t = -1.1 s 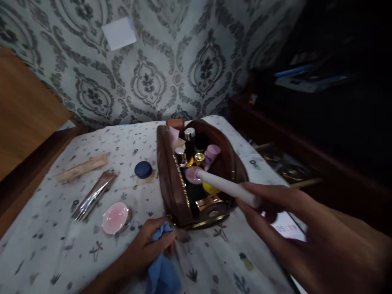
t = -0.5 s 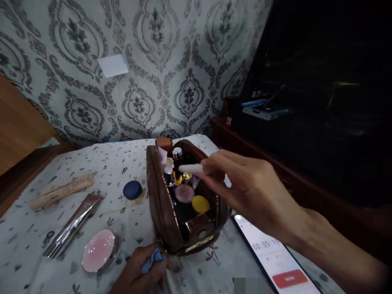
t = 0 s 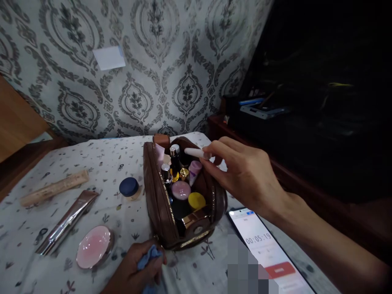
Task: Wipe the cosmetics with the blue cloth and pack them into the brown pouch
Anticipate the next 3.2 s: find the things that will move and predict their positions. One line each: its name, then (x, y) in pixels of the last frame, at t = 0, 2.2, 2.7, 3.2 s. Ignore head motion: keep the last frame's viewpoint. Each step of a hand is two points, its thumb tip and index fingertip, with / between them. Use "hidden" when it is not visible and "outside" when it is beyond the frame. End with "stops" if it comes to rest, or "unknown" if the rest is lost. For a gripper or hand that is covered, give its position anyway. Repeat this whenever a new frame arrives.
blue cloth: (149, 263) (149, 266) (150, 274) outside
left hand: (162, 254)/(162, 268) (164, 262)/(165, 277) (166, 260)/(167, 274) (161, 267)/(156, 276)

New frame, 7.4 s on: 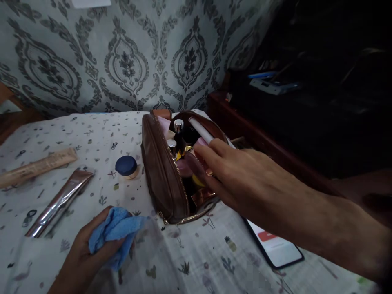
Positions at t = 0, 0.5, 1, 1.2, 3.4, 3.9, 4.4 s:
blue cloth: hidden hidden (102, 187) (117, 169) hidden hidden (116, 252)
round pink compact: (202, 157) (203, 157) (199, 165) stops
jar with navy lid: (127, 167) (127, 167) (127, 167) (128, 168) (149, 250) (145, 251) (142, 252)
right hand: (201, 167)/(199, 161) (219, 169)/(200, 162) (218, 167)/(208, 167) (218, 167)/(208, 166) unknown

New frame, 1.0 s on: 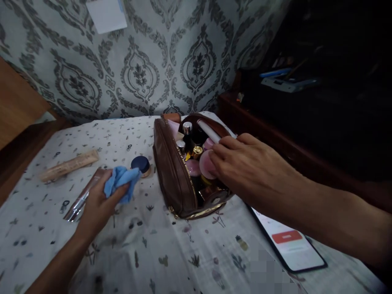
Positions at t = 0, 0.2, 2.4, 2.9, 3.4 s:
blue cloth: (122, 182) (133, 168) hidden hidden (134, 237)
jar with navy lid: (141, 166) (143, 166) (162, 237) (159, 239) (156, 240)
left hand: (127, 175)/(122, 174) (137, 169)/(135, 156) (152, 221)/(159, 217) unknown

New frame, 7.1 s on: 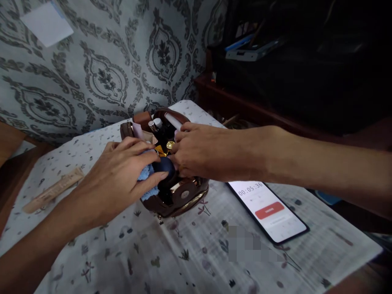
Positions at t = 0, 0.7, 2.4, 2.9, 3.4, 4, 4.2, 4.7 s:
blue cloth: (147, 178) (125, 181) (122, 193) (122, 193) (123, 192) (124, 190) (121, 188) hidden
jar with navy lid: (164, 169) hidden hidden hidden (155, 176) stops
left hand: (167, 171)/(160, 167) (133, 165)/(143, 162) (127, 177)/(137, 173) (127, 178)/(138, 172) (128, 177)/(138, 171) (127, 178)/(139, 173) (122, 169)/(131, 165) (169, 160)/(169, 158)

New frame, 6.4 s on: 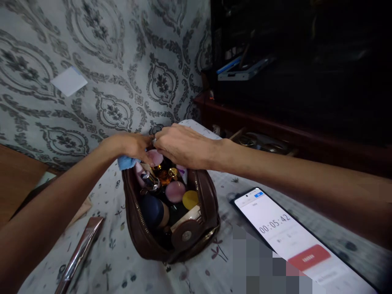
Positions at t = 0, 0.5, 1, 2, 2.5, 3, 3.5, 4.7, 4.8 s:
blue cloth: (127, 162) (129, 162) (130, 157) (92, 291) outside (58, 293) (73, 287) outside outside
round pink compact: (154, 158) (151, 161) (139, 169) hidden hidden hidden hidden hidden hidden
metallic rose-gold tube: (80, 254) (80, 254) (80, 254) (103, 244) (90, 260) outside outside outside outside
left hand: (153, 166)/(147, 158) (149, 161)/(144, 161) (143, 147)/(147, 148) (94, 259)/(91, 235) outside/(97, 291) (45, 273)/(55, 256) (67, 293)/(82, 271) outside/(82, 278) outside
right hand: (160, 149)/(163, 153) (159, 152)/(161, 156) (156, 169)/(163, 175) outside/(102, 262) outside/(96, 275) outside outside outside outside

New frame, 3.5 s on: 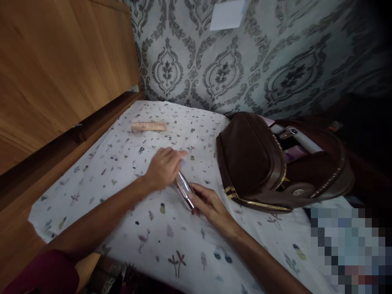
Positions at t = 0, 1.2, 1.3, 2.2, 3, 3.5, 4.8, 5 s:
blue cloth: (182, 162) (185, 164) (165, 166) hidden (166, 169) (167, 168) (162, 152) (163, 149)
metallic rose-gold tube: (185, 189) (188, 188) (191, 191) (188, 179) (185, 172) (186, 171) (185, 176) (187, 175)
left hand: (182, 161)/(187, 158) (188, 163)/(191, 161) (196, 176)/(192, 181) (176, 183)/(173, 176) (170, 175)/(170, 170) (170, 173)/(170, 169) (172, 172)/(172, 170) (174, 175)/(173, 170)
right hand: (182, 194)/(186, 200) (189, 193)/(189, 186) (190, 194)/(189, 191) (207, 174)/(205, 172) (204, 178)/(202, 168) (203, 182)/(209, 159) (205, 174)/(206, 184) (207, 173)/(208, 184)

